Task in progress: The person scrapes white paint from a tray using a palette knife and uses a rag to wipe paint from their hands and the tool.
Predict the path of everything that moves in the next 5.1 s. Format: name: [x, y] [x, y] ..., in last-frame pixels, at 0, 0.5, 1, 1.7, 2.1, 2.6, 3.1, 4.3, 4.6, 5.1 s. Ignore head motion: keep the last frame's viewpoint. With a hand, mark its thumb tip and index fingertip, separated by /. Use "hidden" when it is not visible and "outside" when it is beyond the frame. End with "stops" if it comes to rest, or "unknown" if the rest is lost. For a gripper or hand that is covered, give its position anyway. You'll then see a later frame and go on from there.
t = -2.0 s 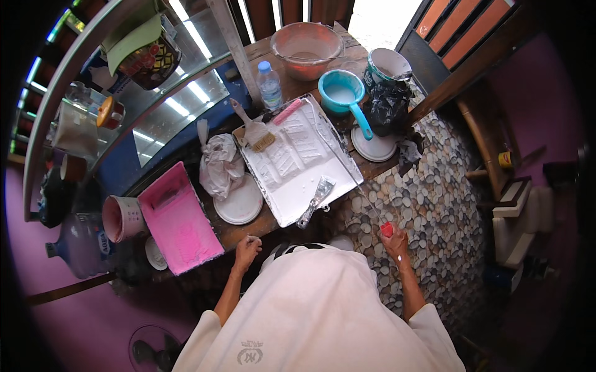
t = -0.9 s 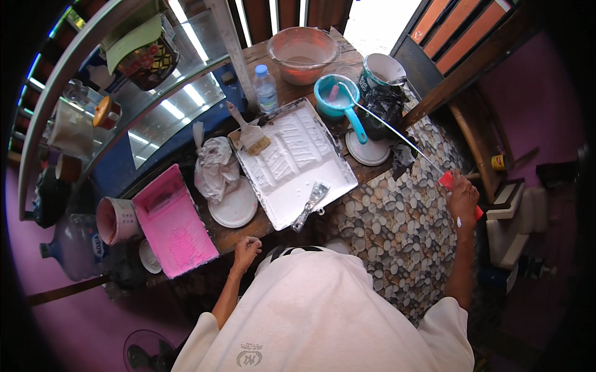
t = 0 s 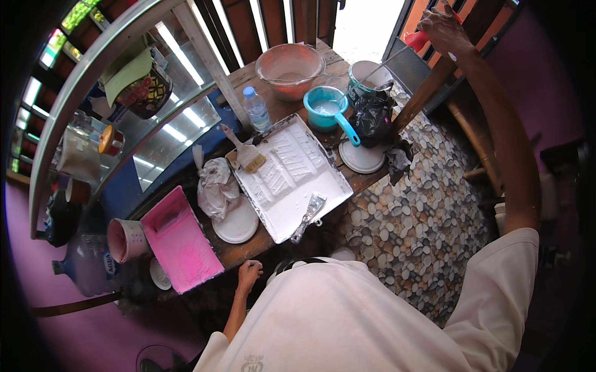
long paint roller with red handle: [382, 65] [378, 65] [366, 71] stops
metal palette knife: [307, 217] [307, 217] [306, 218] [334, 198] [348, 200] [350, 203] [349, 203] [340, 193] [335, 194] [333, 197]
left hand: [259, 264]/[260, 263] [263, 266]/[264, 265] [237, 194]/[233, 195] [247, 144]/[235, 150] [247, 144]/[242, 155] [233, 179]/[238, 188] [239, 154]/[245, 155] [236, 153]/[233, 171] [237, 149]/[235, 167] [239, 148]/[236, 167]
right hand: [429, 28]/[422, 25] [423, 59]/[420, 25] [315, 239]/[300, 228] [331, 200]/[336, 193] [350, 202]/[353, 198] [355, 207]/[358, 203] [354, 209]/[356, 204] [347, 204]/[349, 195] [342, 202]/[343, 196] [337, 204]/[339, 197]

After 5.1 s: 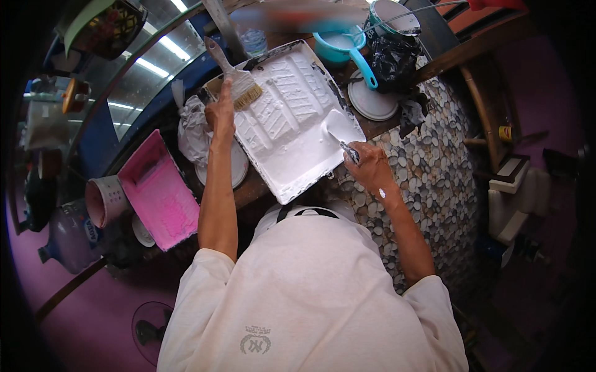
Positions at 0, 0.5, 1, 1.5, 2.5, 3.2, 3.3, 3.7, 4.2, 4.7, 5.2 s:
metal palette knife: [343, 144] [337, 151] [312, 167] [313, 168] [350, 145] [352, 135] [347, 141] [347, 139] [352, 139] [354, 137] [349, 143]
right hand: [349, 155]/[351, 147] [344, 162]/[347, 153] [324, 171]/[326, 166] [328, 172]/[329, 168] [359, 155]/[361, 148] [357, 143]/[360, 137] [355, 147]/[358, 140] [353, 148]/[355, 140] [357, 145]/[361, 138] [357, 145]/[360, 137] [355, 151]/[359, 145]

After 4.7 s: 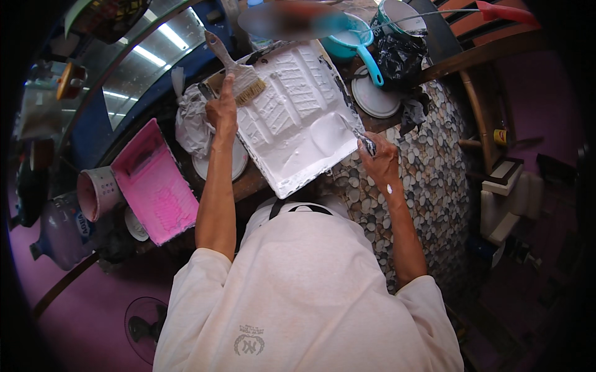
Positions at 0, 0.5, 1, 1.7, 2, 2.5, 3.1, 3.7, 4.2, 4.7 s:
metal palette knife: [359, 135] [353, 141] [358, 140] [335, 153] [323, 158] [296, 174] [293, 169] [315, 154] [354, 139] [345, 141]
right hand: [361, 143]/[365, 136] [359, 149]/[363, 143] [363, 147]/[368, 141] [341, 161]/[345, 154] [326, 170]/[330, 162] [301, 187]/[304, 177] [300, 178]/[303, 170] [323, 164]/[326, 157] [359, 147]/[363, 142] [346, 153]/[354, 143]

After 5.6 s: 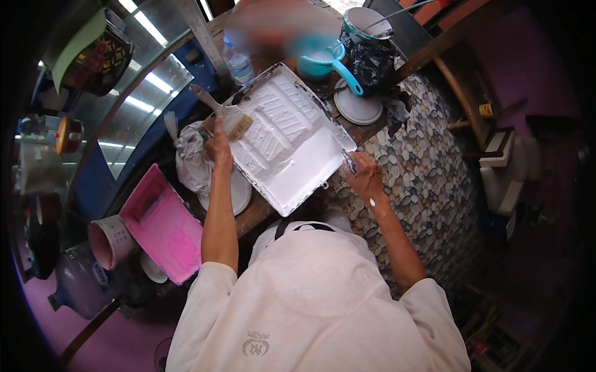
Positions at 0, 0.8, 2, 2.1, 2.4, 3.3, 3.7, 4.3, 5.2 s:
metal palette knife: [344, 153] [333, 158] [292, 198] [294, 196] [292, 189] [312, 176] [329, 167] [333, 163] [328, 155]
right hand: [346, 167]/[350, 156] [335, 169]/[338, 160] [298, 202]/[300, 194] [299, 201]/[301, 193] [299, 194]/[301, 187] [321, 180]/[324, 175] [334, 179]/[337, 172] [338, 174]/[340, 165] [331, 165]/[334, 153]

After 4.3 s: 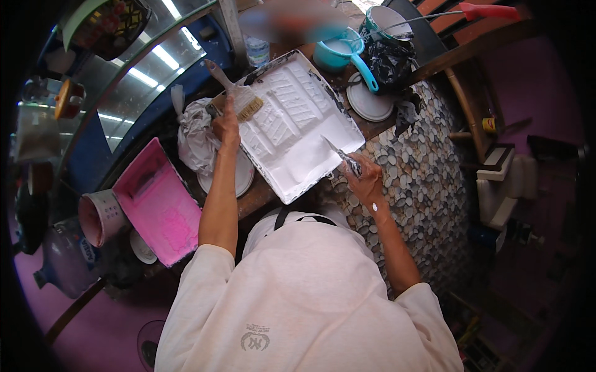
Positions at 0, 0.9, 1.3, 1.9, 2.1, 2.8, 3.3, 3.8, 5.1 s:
metal palette knife: [342, 154] [337, 146] [331, 142] [329, 142] [344, 141] [325, 164] [298, 183] [296, 176] [323, 164]
right hand: [345, 166]/[349, 158] [339, 157]/[343, 145] [332, 155]/[338, 142] [330, 155]/[336, 144] [339, 153]/[346, 143] [323, 173]/[328, 165] [302, 191]/[305, 180] [300, 182]/[303, 174] [330, 176]/[332, 164]

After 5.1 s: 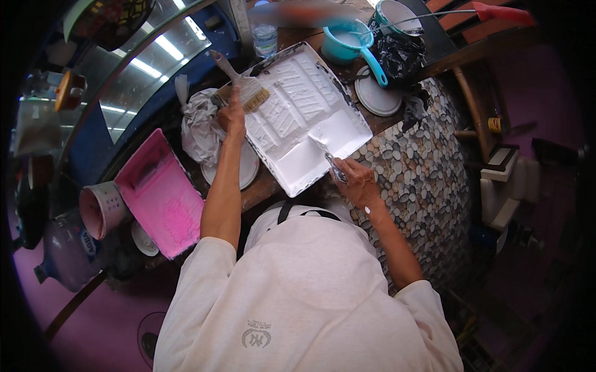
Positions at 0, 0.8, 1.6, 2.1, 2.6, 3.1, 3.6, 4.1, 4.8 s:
metal palette knife: [330, 158] [346, 145] [350, 127] [354, 141] [334, 158] [305, 178] [311, 163] [313, 168] [335, 150]
right hand: [337, 170]/[339, 158] [351, 154]/[354, 141] [348, 135]/[353, 125] [351, 147]/[358, 141] [334, 166]/[339, 160] [311, 184]/[314, 175] [316, 171]/[320, 164] [324, 169]/[328, 165] [338, 161]/[343, 151]

